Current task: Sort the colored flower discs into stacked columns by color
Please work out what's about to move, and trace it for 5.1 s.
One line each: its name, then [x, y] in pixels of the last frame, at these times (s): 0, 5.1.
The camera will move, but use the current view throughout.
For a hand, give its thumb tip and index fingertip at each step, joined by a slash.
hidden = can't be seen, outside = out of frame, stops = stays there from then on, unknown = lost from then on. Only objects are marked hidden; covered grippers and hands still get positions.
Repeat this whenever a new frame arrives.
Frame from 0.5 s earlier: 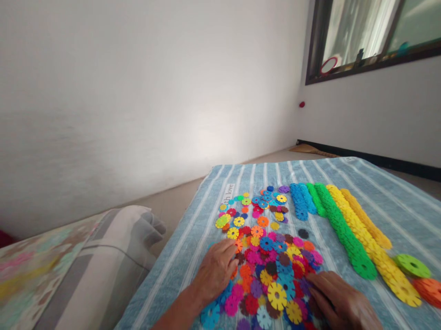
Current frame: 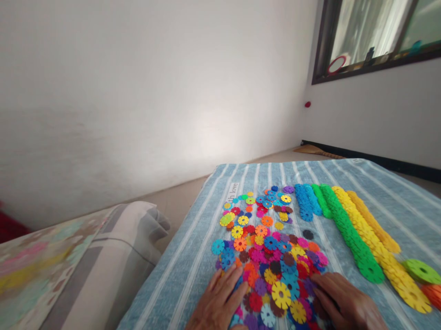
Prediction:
left hand: outside/[249, 287] [245, 201]/[243, 199]

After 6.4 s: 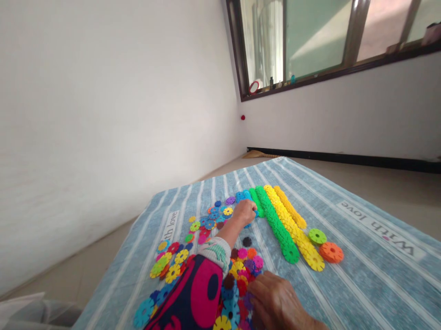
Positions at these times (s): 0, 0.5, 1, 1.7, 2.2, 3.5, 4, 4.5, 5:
blue flower disc: hidden hidden hidden hidden [219, 207] hidden [246, 228] stops
left hand: [251, 214]/[256, 215] [248, 212]/[252, 215] [223, 205]/[227, 204] [224, 210]/[227, 206] [221, 206]/[221, 203] unknown
right hand: [253, 297]/[250, 300] [253, 297]/[248, 299] [252, 296]/[251, 302] [252, 297]/[245, 300] [252, 298]/[248, 302] [256, 297]/[256, 304] [254, 303]/[251, 309] [255, 305]/[252, 309] [254, 305]/[247, 305]

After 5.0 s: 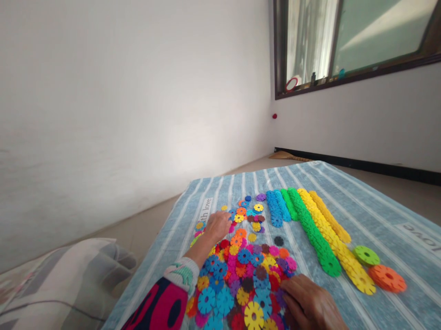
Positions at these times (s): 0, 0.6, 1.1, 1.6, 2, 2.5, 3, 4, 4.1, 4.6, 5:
blue flower disc: hidden hidden hidden hidden hidden [221, 218] [270, 222] [280, 223] stops
left hand: [230, 221]/[232, 221] [241, 237]/[248, 231] [227, 239]/[235, 235] [213, 237]/[219, 237] [227, 226]/[226, 225] [222, 223]/[221, 224] [262, 220]/[264, 222] [247, 214]/[252, 215] [228, 215]/[232, 215] [226, 223]/[225, 224] unknown
right hand: [286, 296]/[278, 293] [287, 294]/[280, 296] [288, 298]/[282, 297] [288, 298]/[282, 296] [287, 297]/[284, 301] [288, 295]/[284, 299] [287, 291]/[287, 301] [287, 292]/[288, 301] [287, 292]/[286, 301] [287, 294]/[283, 297] [288, 292]/[288, 300]

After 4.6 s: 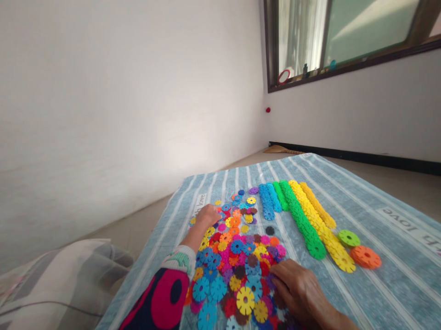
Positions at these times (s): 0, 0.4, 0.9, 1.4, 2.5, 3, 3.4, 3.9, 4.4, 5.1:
blue flower disc: hidden hidden [225, 213] [244, 208] [270, 215] [269, 217] [269, 217] [269, 217] [269, 217] hidden
blue flower disc: hidden hidden hidden hidden hidden hidden hidden hidden [227, 204] [270, 217]

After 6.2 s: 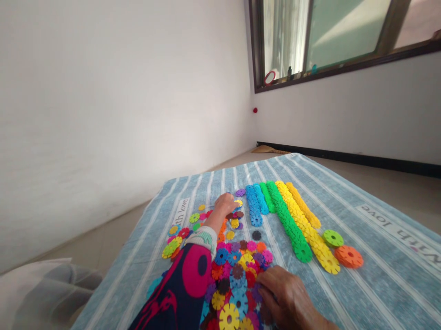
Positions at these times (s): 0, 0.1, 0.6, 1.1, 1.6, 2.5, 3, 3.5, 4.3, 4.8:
yellow flower disc: [238, 203] [238, 203] [238, 204] [291, 230] [328, 252] [333, 271] stops
blue flower disc: hidden hidden hidden [237, 204] [237, 204] [237, 204] [237, 204] [238, 204] [257, 221] [256, 223]
left hand: [238, 205]/[235, 206] [238, 205]/[235, 207] [237, 203]/[236, 203] [288, 225]/[289, 228] [325, 245]/[325, 248] [216, 226]/[218, 230] [225, 208]/[226, 213] [236, 207]/[235, 205] [255, 219]/[256, 218] [232, 208]/[234, 210]
right hand: [262, 289]/[259, 293] [263, 288]/[259, 293] [263, 286]/[264, 294] [262, 284]/[264, 289] [262, 285]/[257, 281] [263, 289]/[261, 295] stops

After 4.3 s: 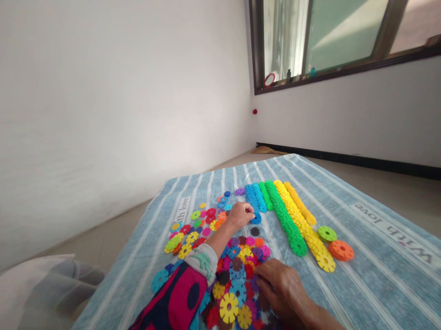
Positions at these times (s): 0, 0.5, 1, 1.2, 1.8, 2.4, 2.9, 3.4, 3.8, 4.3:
blue flower disc: [223, 200] [224, 200] [224, 199] [224, 199] [229, 197] [255, 219] [255, 222] stops
left hand: [253, 216]/[254, 216] [232, 206]/[234, 208] [226, 201]/[223, 201] [226, 202]/[223, 200] [228, 200]/[226, 207] [251, 219]/[249, 227] [252, 222]/[249, 226] [230, 215]/[229, 221] [215, 208]/[213, 213] unknown

